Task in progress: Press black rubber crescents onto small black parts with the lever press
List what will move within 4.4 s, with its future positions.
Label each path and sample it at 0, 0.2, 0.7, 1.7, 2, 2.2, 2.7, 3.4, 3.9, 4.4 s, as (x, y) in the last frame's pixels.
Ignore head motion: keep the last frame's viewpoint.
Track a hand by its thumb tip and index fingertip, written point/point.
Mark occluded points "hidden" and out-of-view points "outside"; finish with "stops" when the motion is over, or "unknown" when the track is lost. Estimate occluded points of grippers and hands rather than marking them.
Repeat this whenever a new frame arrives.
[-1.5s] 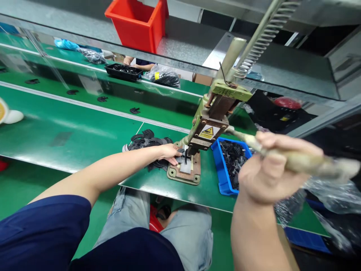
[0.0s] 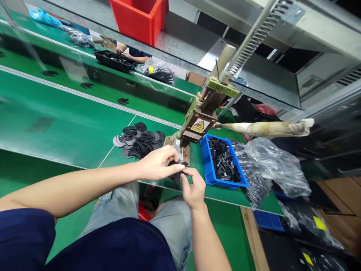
press lever with wrapped handle: (264, 129) (264, 129) (264, 129) (264, 129) (264, 129) (264, 129) (264, 129) (264, 129) (263, 128) (231, 152)
black part with rubber crescents attached: (178, 170) (178, 175) (166, 152) (163, 111) stops
small black plastic part: hidden hidden hidden hidden hidden (224, 159) (208, 169) (170, 183) (174, 148) (178, 150)
left hand: (182, 167)/(174, 164) (185, 171)/(170, 169) (170, 150)/(165, 151) (115, 133)/(114, 133) (107, 140)/(106, 138) (107, 139)/(105, 137) unknown
right hand: (183, 176)/(182, 172) (182, 179)/(181, 174) (194, 172)/(197, 166) (204, 176)/(200, 174) (223, 162)/(225, 162) (220, 158)/(224, 158) (207, 171)/(209, 164) (172, 188)/(175, 175) (278, 132)/(291, 101) (227, 163)/(229, 173)

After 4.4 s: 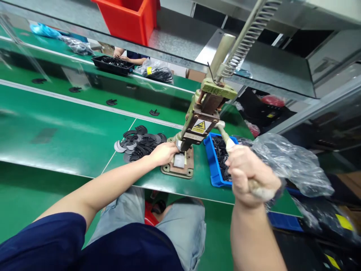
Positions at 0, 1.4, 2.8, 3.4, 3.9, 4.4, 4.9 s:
press lever with wrapped handle: (236, 154) (222, 157) (223, 158) (223, 155) stops
black rubber crescent: hidden (151, 138) (176, 155) stops
black rubber crescent: hidden hidden hidden hidden (129, 132) (129, 127) (170, 145)
left hand: (175, 152)/(179, 153) (154, 146)/(151, 145) (180, 151)/(178, 149) (181, 148)/(178, 148) (130, 132)/(131, 126) (135, 127)/(130, 127) (175, 148)/(169, 148)
right hand: (231, 168)/(234, 179) (218, 177)/(217, 185) stops

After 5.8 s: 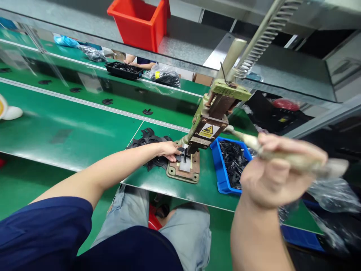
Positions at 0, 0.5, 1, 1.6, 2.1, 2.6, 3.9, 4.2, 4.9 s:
press lever with wrapped handle: (279, 153) (289, 136) stops
small black plastic part: (185, 157) (184, 174) (188, 185) (193, 193) (179, 165) (169, 118) stops
black rubber crescent: (185, 158) (183, 174) (185, 184) (187, 191) (173, 165) hidden hidden hidden hidden
black rubber crescent: (180, 157) (178, 169) (180, 177) (185, 188) (172, 164) hidden hidden hidden hidden
small black plastic part: hidden hidden hidden hidden hidden hidden (248, 170) (232, 179) (192, 197)
left hand: (183, 155)/(178, 154) (185, 170)/(176, 168) (189, 179)/(181, 177) (194, 183)/(177, 184) (180, 160)/(175, 162) (164, 115)/(163, 111) unknown
right hand: (276, 161)/(283, 148) (184, 179)/(188, 172) (186, 184)/(187, 180) (193, 192)/(192, 186) (205, 183)/(208, 175) (206, 183)/(206, 179) (246, 168)/(250, 166) (232, 183)/(237, 171) (196, 203)/(208, 189)

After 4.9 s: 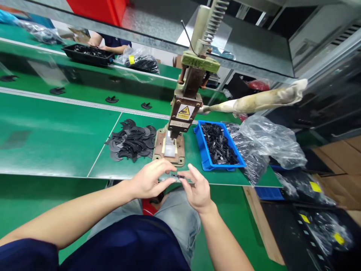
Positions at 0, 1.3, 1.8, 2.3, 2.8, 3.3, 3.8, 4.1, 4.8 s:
press lever with wrapped handle: (254, 102) (209, 137) (207, 136) (207, 135) (207, 135) (207, 134) (207, 136) (207, 134) (207, 138)
small black plastic part: (177, 175) (167, 139) hidden hidden hidden hidden hidden hidden hidden
black rubber crescent: hidden hidden hidden (107, 135) (106, 132) (94, 131) (92, 127) (92, 132) (92, 131)
left hand: (172, 180)/(177, 171) (166, 142)/(170, 143) (121, 129)/(121, 126) (113, 137)/(109, 138) (111, 134)/(107, 137) (104, 132)/(96, 130) (97, 132)/(94, 127) (98, 138)/(95, 133) (104, 133)/(96, 135)
right hand: (182, 181)/(190, 166) (208, 160)/(208, 167) (208, 159)/(206, 166) stops

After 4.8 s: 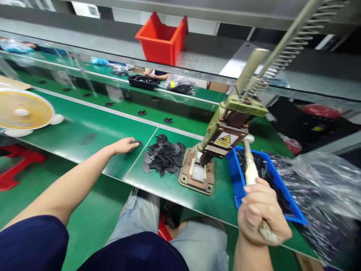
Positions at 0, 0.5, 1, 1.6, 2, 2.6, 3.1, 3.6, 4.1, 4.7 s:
press lever with wrapped handle: (252, 177) (254, 179) (255, 178) (254, 176) (254, 177) (255, 178) (254, 178) (254, 177) (329, 151) (331, 152)
small black plastic part: hidden hidden hidden (201, 166) (201, 166) (201, 166) (201, 166) (201, 166) (198, 164) (208, 197)
black rubber crescent: (136, 144) (196, 162) (200, 168) (201, 168) (201, 168) (201, 168) (201, 168) (201, 168) (198, 166) (209, 198)
black rubber crescent: hidden hidden hidden hidden (167, 138) (159, 136) (194, 158) (194, 162) (192, 164) (199, 189)
left hand: (142, 145)/(136, 146) (198, 163)/(191, 162) (202, 166)/(198, 163) (176, 142)/(178, 142) (162, 142)/(171, 138) (160, 140)/(157, 137) (196, 162)/(192, 162) (198, 164)/(191, 161) (199, 162)/(190, 161) (210, 194)/(199, 191)
right hand: (250, 204)/(248, 213) (252, 207)/(247, 215) (254, 208)/(248, 215) (251, 205)/(248, 213) (254, 205)/(248, 213) (254, 208)/(247, 214) (254, 208)/(248, 215) (255, 208)/(248, 216) (318, 164)/outside (203, 193)/(204, 191)

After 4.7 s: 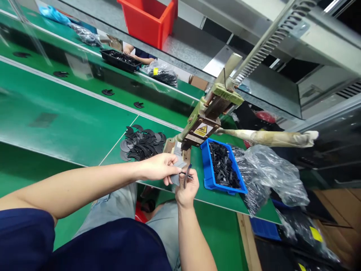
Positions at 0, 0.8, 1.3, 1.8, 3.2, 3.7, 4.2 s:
small black plastic part: (186, 175) (189, 182) (182, 163) (169, 112) stops
black rubber crescent: (187, 175) (184, 178) (174, 162) hidden hidden hidden hidden
black rubber crescent: (178, 170) (180, 178) (171, 162) hidden hidden hidden hidden
small black plastic part: hidden hidden hidden hidden (237, 173) (209, 172) (177, 174)
left hand: (187, 173)/(178, 171) (186, 176)/(172, 175) (178, 162)/(173, 164) (165, 115)/(166, 110) (142, 150)/(139, 132) (157, 159)/(159, 148) (171, 171)/(167, 171)
right hand: (181, 174)/(181, 173) (183, 183)/(183, 178) (190, 178)/(193, 171) (196, 177)/(196, 175) (235, 173)/(236, 172) (207, 173)/(207, 164) (180, 181)/(185, 168)

